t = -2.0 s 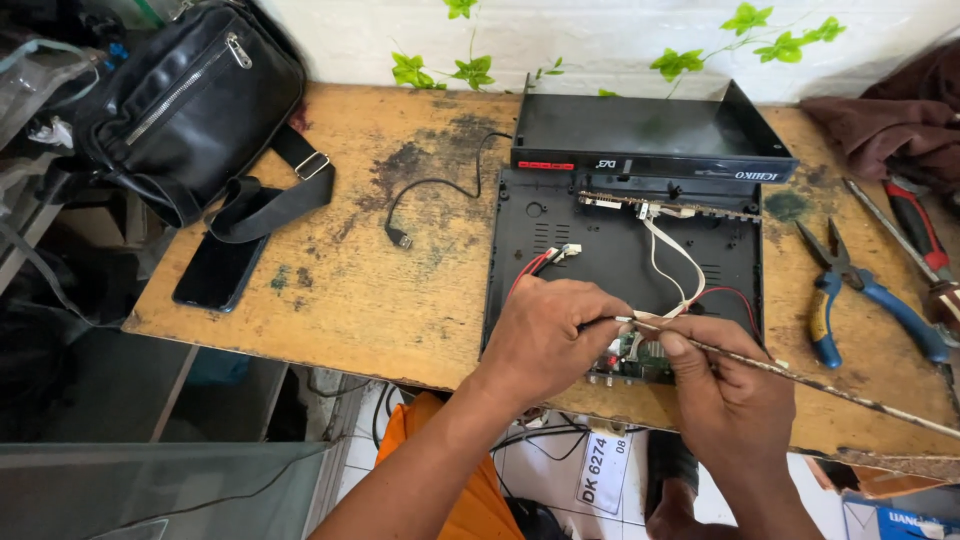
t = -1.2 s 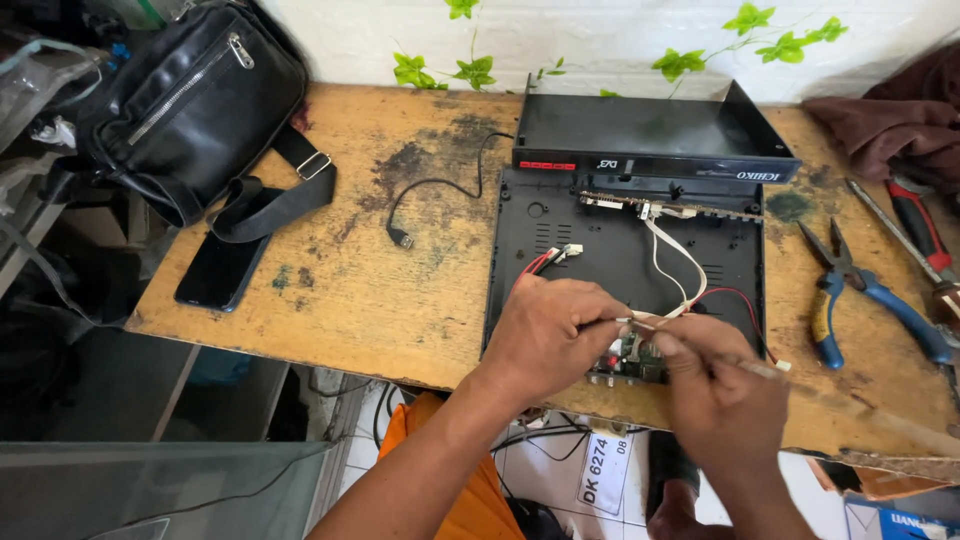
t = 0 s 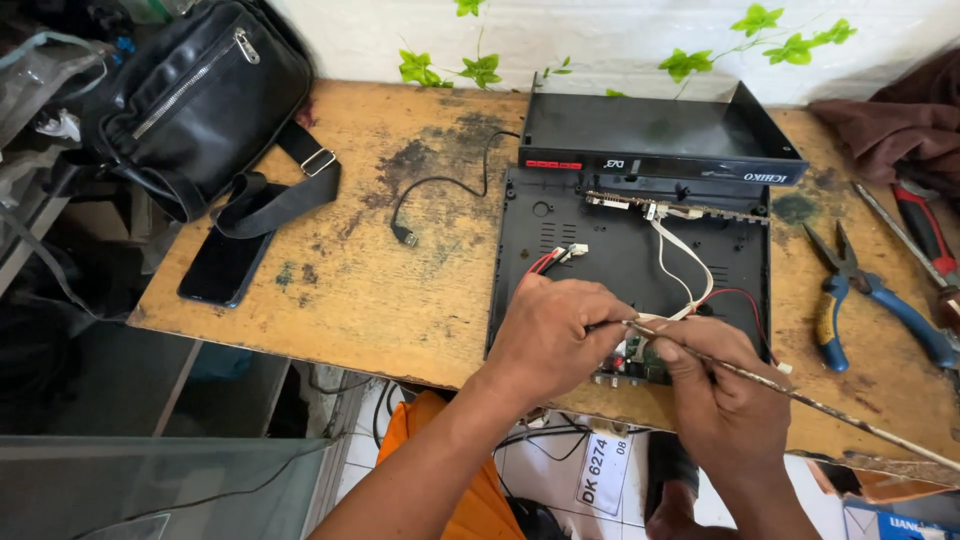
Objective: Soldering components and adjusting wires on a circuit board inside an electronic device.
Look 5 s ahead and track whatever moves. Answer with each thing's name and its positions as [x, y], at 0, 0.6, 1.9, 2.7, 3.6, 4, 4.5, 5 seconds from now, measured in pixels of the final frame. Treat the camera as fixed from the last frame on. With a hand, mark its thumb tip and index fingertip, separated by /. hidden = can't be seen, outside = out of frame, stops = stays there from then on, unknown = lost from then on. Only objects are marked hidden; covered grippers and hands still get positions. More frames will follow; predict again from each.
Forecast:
long thin rusty metal rod: [795, 396] [793, 407] [821, 399] [809, 389] [821, 394] stops
left hand: [625, 323]/[634, 329] [626, 322]/[633, 328] [627, 310]/[628, 303] [616, 300]/[627, 304] [617, 319]/[627, 323] [616, 315]/[618, 327] stops
right hand: [667, 343]/[655, 328] [662, 343]/[656, 329] [701, 336]/[687, 329] [691, 339]/[676, 334] [700, 340]/[691, 334] stops

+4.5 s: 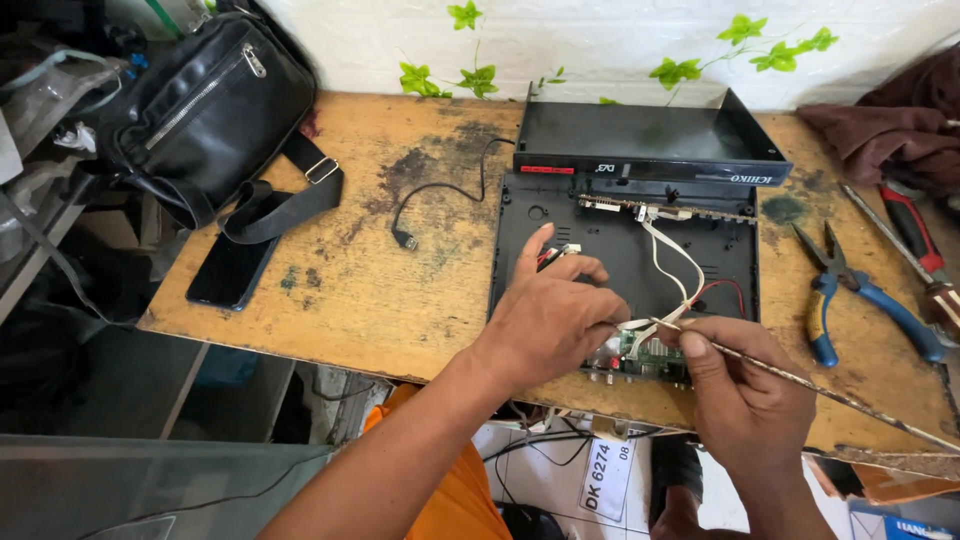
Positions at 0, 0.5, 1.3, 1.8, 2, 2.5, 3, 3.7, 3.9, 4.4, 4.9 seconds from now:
long thin rusty metal rod: [810, 384] [809, 382] [808, 383] [797, 391] [795, 384] [783, 380] [778, 376] [774, 377] [773, 374] [785, 375] [784, 373]
left hand: [611, 318]/[608, 327] [610, 316]/[612, 328] [596, 312]/[600, 336] [599, 319]/[639, 289] [593, 319]/[641, 289] [596, 311]/[639, 293] [603, 316]/[640, 294] [597, 318]/[653, 312] [590, 322]/[654, 314] [602, 319]/[654, 285] [602, 316]/[653, 281]
right hand: [691, 338]/[681, 330] [691, 336]/[683, 328] [692, 333]/[682, 331] [670, 342]/[659, 341] [659, 342]/[652, 343] [649, 342]/[645, 340] [649, 343]/[644, 339] [656, 342]/[648, 342] [659, 343]/[651, 341] stops

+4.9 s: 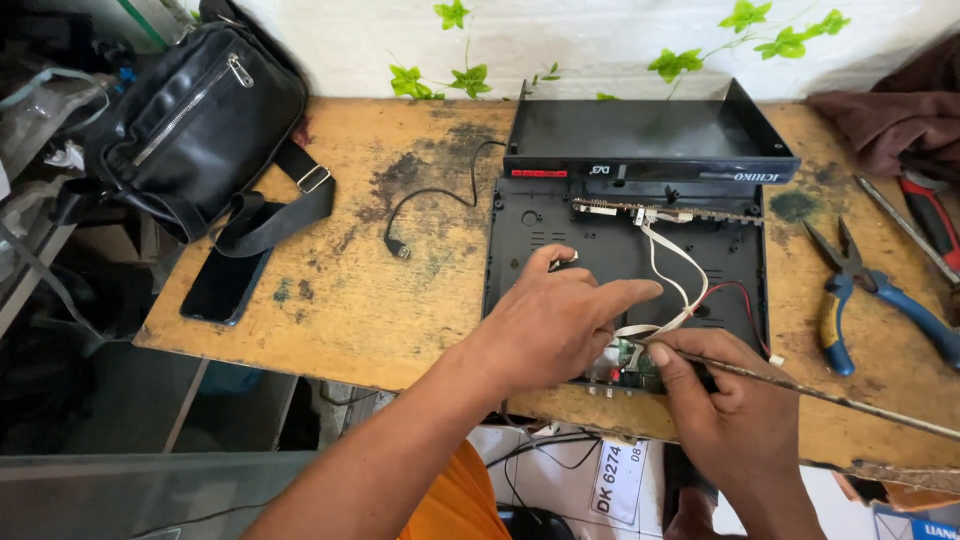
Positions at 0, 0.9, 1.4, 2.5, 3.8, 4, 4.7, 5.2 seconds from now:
long thin rusty metal rod: [795, 387] [792, 386] [786, 386] [782, 385] stops
left hand: [601, 327]/[653, 289] [594, 326]/[654, 301] [600, 325]/[650, 304] [600, 326]/[604, 338] [611, 336]/[604, 339] [610, 333]/[599, 347] [610, 334]/[606, 341] [611, 345]/[613, 342]

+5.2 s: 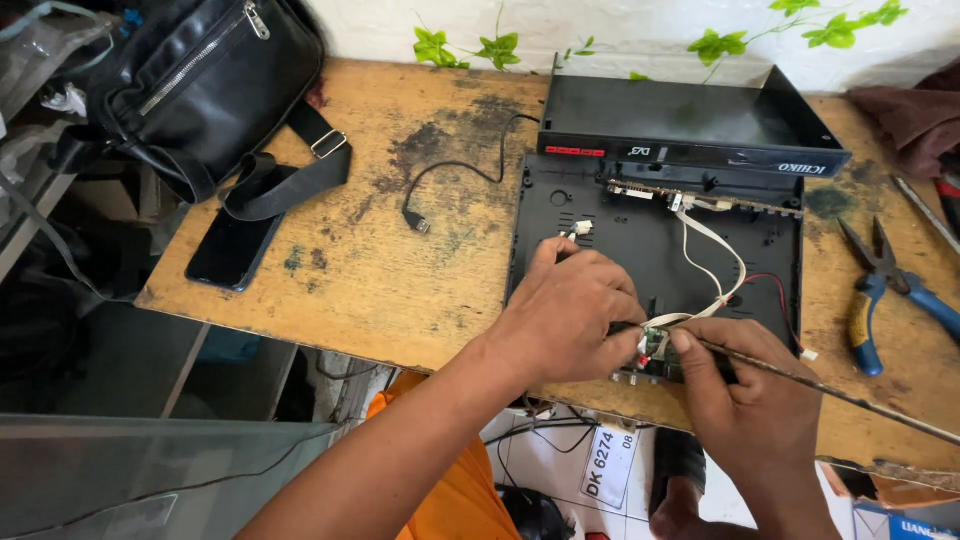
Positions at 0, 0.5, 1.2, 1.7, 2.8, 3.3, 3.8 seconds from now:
long thin rusty metal rod: [810, 382] [819, 386] [818, 380] [821, 380] [835, 389] stops
left hand: [639, 331]/[638, 329] [643, 321]/[636, 325] [618, 329]/[621, 334] [618, 316]/[617, 338] [638, 295]/[656, 294] [614, 309]/[619, 314] [613, 316]/[629, 319]
right hand: [685, 335]/[683, 333] [688, 335]/[685, 334] [688, 333]/[685, 333] [687, 338]/[686, 335] [701, 336]/[697, 335] stops

